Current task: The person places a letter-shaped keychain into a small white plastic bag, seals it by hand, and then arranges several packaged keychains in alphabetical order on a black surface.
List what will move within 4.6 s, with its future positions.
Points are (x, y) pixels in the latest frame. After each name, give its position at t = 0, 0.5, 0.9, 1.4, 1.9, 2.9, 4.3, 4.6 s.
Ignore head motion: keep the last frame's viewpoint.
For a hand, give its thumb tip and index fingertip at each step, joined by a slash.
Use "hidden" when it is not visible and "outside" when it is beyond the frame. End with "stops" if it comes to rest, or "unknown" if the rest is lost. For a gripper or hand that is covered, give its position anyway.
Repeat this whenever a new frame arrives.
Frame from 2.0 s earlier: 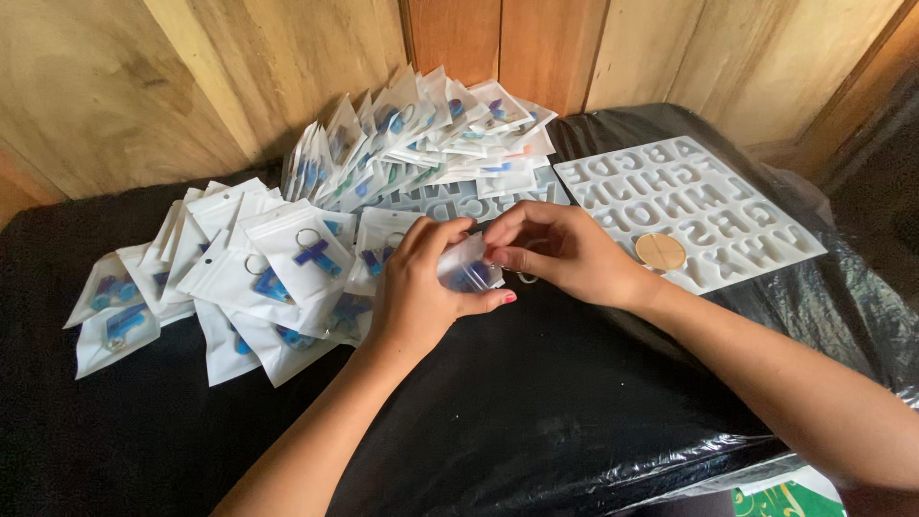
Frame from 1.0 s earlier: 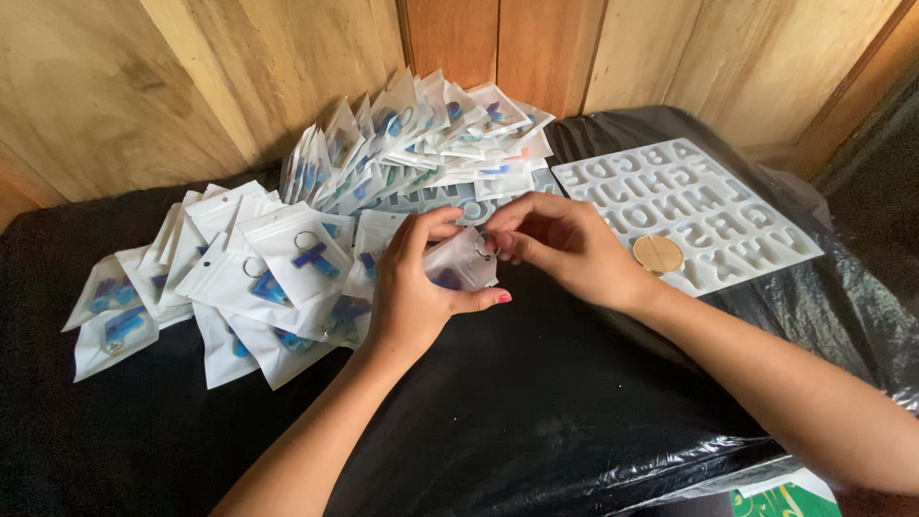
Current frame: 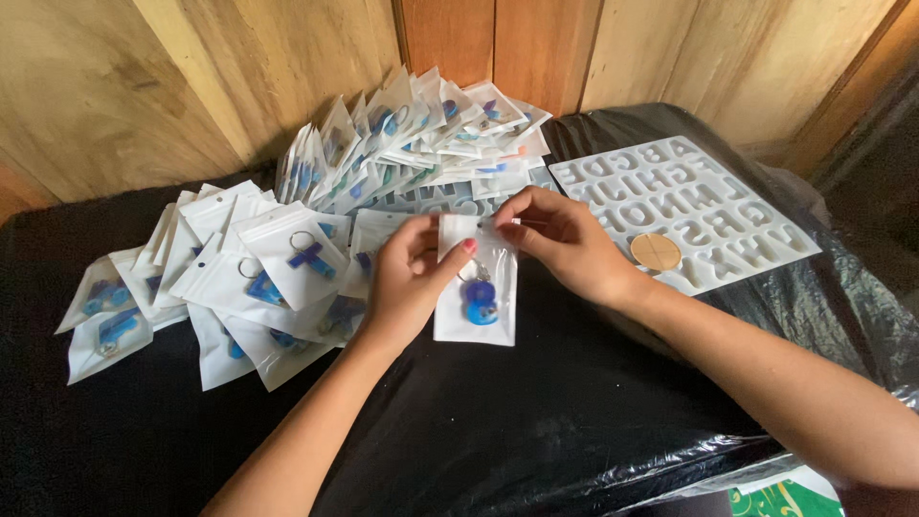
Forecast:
blue figure-8 resin keychain: (478, 299) (489, 306) (476, 323) (481, 319) (499, 322) (482, 318) (538, 227) (543, 226)
white zip bag for figure-8 keychain: (477, 281) (483, 290) (475, 308) (477, 304) (493, 313) (479, 300) (532, 214) (534, 212)
left hand: (478, 245)/(452, 219) (484, 251)/(469, 235) (475, 266)/(465, 240) (471, 259)/(471, 229) (477, 273)/(474, 239) (467, 257)/(457, 228) (417, 223)/(407, 206) (398, 261)/(392, 237)
right hand: (500, 230)/(497, 223) (484, 249)/(483, 212) (484, 267)/(475, 230) (485, 264)/(480, 224) (484, 271)/(474, 239) (485, 252)/(484, 243) (551, 213)/(549, 199) (545, 220)/(547, 176)

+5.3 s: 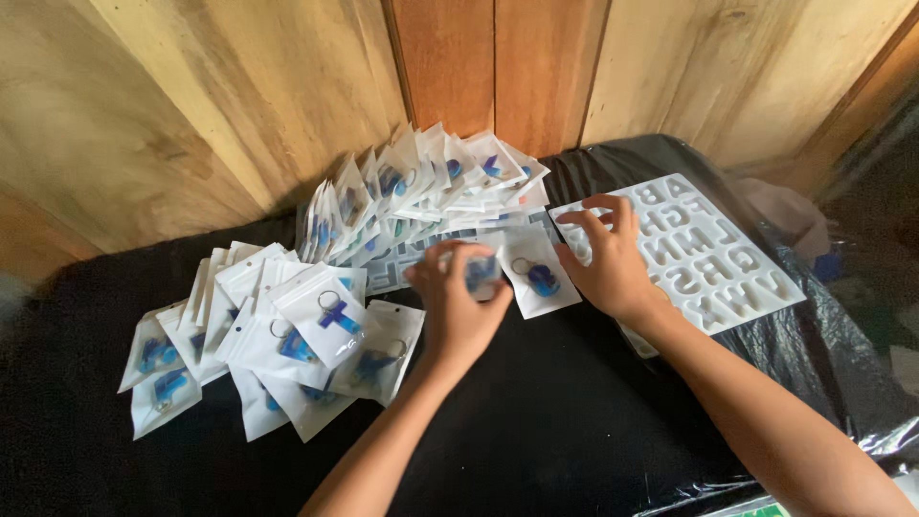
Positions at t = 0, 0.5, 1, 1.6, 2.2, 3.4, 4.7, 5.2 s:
white zip bag for figure-8 keychain: (537, 271) (538, 272) (511, 284) (511, 284) (511, 284) (511, 284) (525, 252) (545, 271)
bagged blue N keychain: (480, 270) (500, 266) (499, 271) (499, 271) (499, 271) hidden (508, 269) (511, 273)
bagged blue T keychain: (327, 314) (327, 314) (327, 314) (327, 314) (327, 314) (436, 268) (431, 285) (430, 283)
bagged blue narrow-letter keychain: (284, 342) (284, 342) (284, 342) (294, 344) (280, 332) (483, 251) (469, 280) (469, 280)
left hand: (500, 288)/(487, 257) (532, 301)/(518, 268) (406, 282)/(387, 257) (297, 314)/(257, 306) (314, 303)/(300, 294) (444, 293)/(422, 270) (455, 312)/(410, 291) (462, 326)/(430, 279)
right hand: (562, 244)/(565, 219) (534, 274)/(531, 255) (537, 266)/(533, 244) (529, 274)/(522, 254) (436, 341)/(425, 290) (497, 266)/(514, 224) (494, 274)/(491, 255) (546, 258)/(555, 230)

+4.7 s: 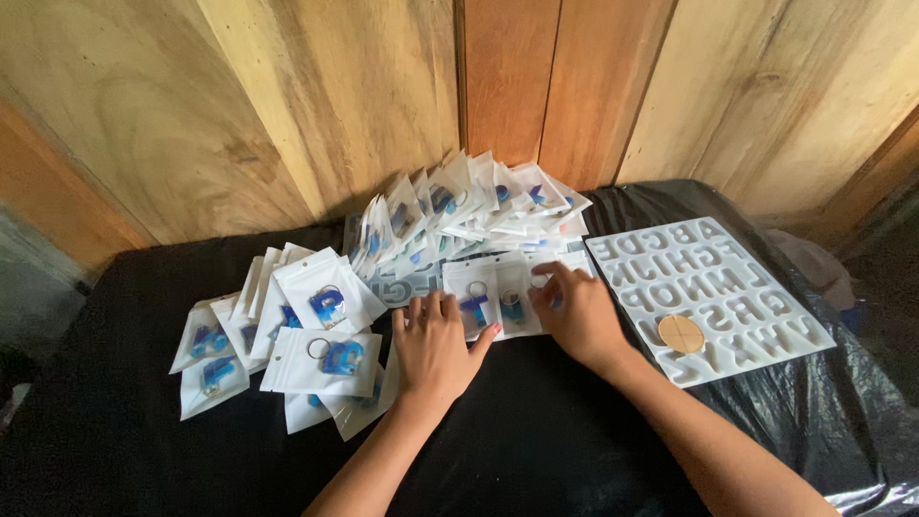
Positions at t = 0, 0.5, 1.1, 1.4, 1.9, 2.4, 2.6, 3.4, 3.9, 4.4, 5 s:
white zip bag for figure-8 keychain: (573, 273) (582, 295) (581, 296) (569, 302) stops
bagged blue K keychain: (413, 365) (413, 365) (413, 365) (396, 377) (396, 376) (391, 318) (419, 302) (425, 304) (420, 316) stops
bagged blue P keychain: (323, 297) (323, 297) (323, 297) (323, 297) (323, 297) (323, 297) (329, 300) (332, 301) (342, 288) (442, 287) (465, 300)
left hand: (494, 326)/(450, 303) (501, 340)/(473, 293) (417, 335)/(416, 306) (427, 414)/(403, 322) (426, 412)/(404, 337) (412, 366)/(366, 266) (372, 338)/(315, 268) (367, 338)/(328, 289) (342, 304)/(325, 276) (391, 324)/(382, 294) (430, 365)/(428, 333)
right hand: (533, 294)/(531, 276) (580, 284)/(589, 259) (591, 276)/(584, 254) (577, 266)/(568, 244) (448, 390)/(456, 382) (419, 323)/(417, 302) (445, 316)/(449, 291) (429, 337)/(432, 302) (426, 321)/(417, 280) (461, 285)/(452, 255) (488, 300)/(482, 274)

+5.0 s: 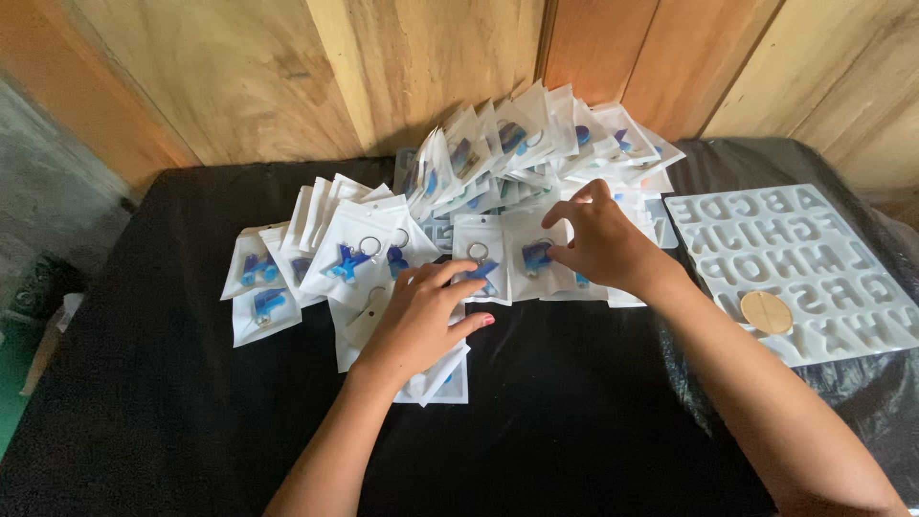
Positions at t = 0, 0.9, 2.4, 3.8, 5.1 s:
bagged blue X keychain: (353, 254) (278, 279) (280, 286) (478, 250) (432, 258)
bagged dark blue letter keychain: (445, 371) (445, 371) (453, 261) hidden (464, 267)
left hand: (489, 317)/(487, 283) (376, 283)/(377, 270) (380, 287)/(336, 237) (489, 287)/(478, 225) (462, 269)/(421, 234)
right hand: (554, 254)/(549, 225) (510, 281)/(503, 256) (463, 293)/(475, 252) (459, 240)/(465, 234) (500, 264)/(505, 223)

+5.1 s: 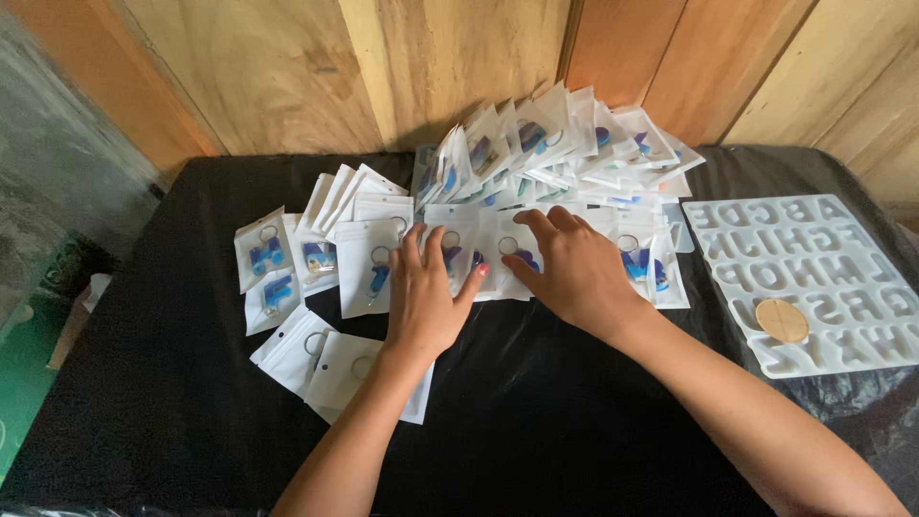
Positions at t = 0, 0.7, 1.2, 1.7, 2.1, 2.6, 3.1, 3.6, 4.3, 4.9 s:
bagged blue N keychain: (635, 260) (635, 260) (635, 260) (635, 260) (635, 260) (635, 260) (635, 260) (657, 266) (648, 309) (644, 306)
bagged blue 2 keychain: (297, 350) (297, 350) (297, 350) (297, 350) (297, 350) (297, 350) (297, 350) (297, 350) (297, 350) (295, 379)
bagged blue X keychain: (449, 251) (444, 246) (444, 246) (444, 246) (444, 246) (444, 246) (432, 266) (424, 280) (418, 288) (427, 294)
bagged blue rounded-character keychain: (518, 254) (517, 255) (519, 256) (523, 258) (525, 259) (525, 259) (525, 259) (531, 292) (531, 306) (531, 306)
bagged blue 7 keychain: (386, 215) (358, 222) (350, 207) (513, 245) (593, 204) (581, 251) (581, 253) (573, 285) (586, 295) (586, 295)
bagged blue 1 keychain: (372, 269) (347, 259) (340, 229) (464, 293) (456, 289) (481, 284) (501, 252) (489, 283) (496, 290) (487, 292)
left hand: (478, 265)/(438, 228) (371, 255)/(355, 232) (368, 232)/(337, 187) (499, 263)/(490, 230) (477, 245)/(457, 249) (489, 254)/(471, 246) (495, 224)/(505, 208) (516, 277)/(516, 245) (521, 282)/(500, 244) (346, 327)/(343, 301)
right hand: (515, 261)/(522, 221) (523, 254)/(520, 227) (506, 264)/(500, 230) (523, 231)/(522, 208) (613, 221)/(614, 141) (591, 247)/(587, 202) (568, 206)/(565, 184) (550, 267)/(542, 240) (609, 242)/(611, 224) (619, 266)/(633, 223)

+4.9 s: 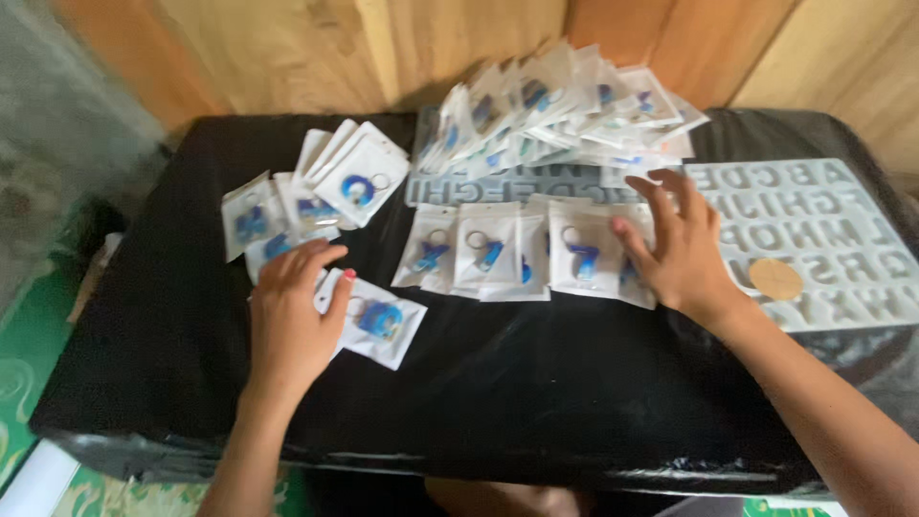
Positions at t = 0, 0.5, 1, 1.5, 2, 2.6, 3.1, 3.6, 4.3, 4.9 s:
bagged blue 5 keychain: (375, 322) (378, 376) (439, 384) (497, 353) (497, 343) (506, 343) stops
bagged blue 2 keychain: (295, 317) (299, 341) (359, 374) (416, 359) (425, 332) (429, 331) (429, 331) (429, 331) hidden hidden
bagged blue O keychain: (362, 177) (362, 177) (362, 177) (362, 177) (362, 177) (369, 183) (379, 174) (513, 377) (605, 371) (566, 337)
stack of bagged keychains with blue A: (326, 155) (326, 155) (326, 155) (326, 155) (326, 155) (336, 150) (354, 138) (472, 319) (453, 325) (438, 331)
left hand: (347, 277)/(345, 252) (380, 379)/(339, 325) (379, 406)/(346, 353) (416, 410)/(426, 365) (426, 376)/(445, 337) (366, 186)/(310, 151) (380, 178)/(354, 170) (498, 375)/(504, 339) (462, 374)/(433, 310) (399, 360)/(418, 324)
right hand: (614, 222)/(630, 180) (488, 426)/(465, 386) (463, 449)/(453, 394) (492, 411)/(512, 349) (489, 394)/(509, 332) (512, 389)/(515, 344) (537, 381)/(532, 360) (513, 446)/(519, 395) (644, 418)/(645, 393) (576, 384)/(577, 361)

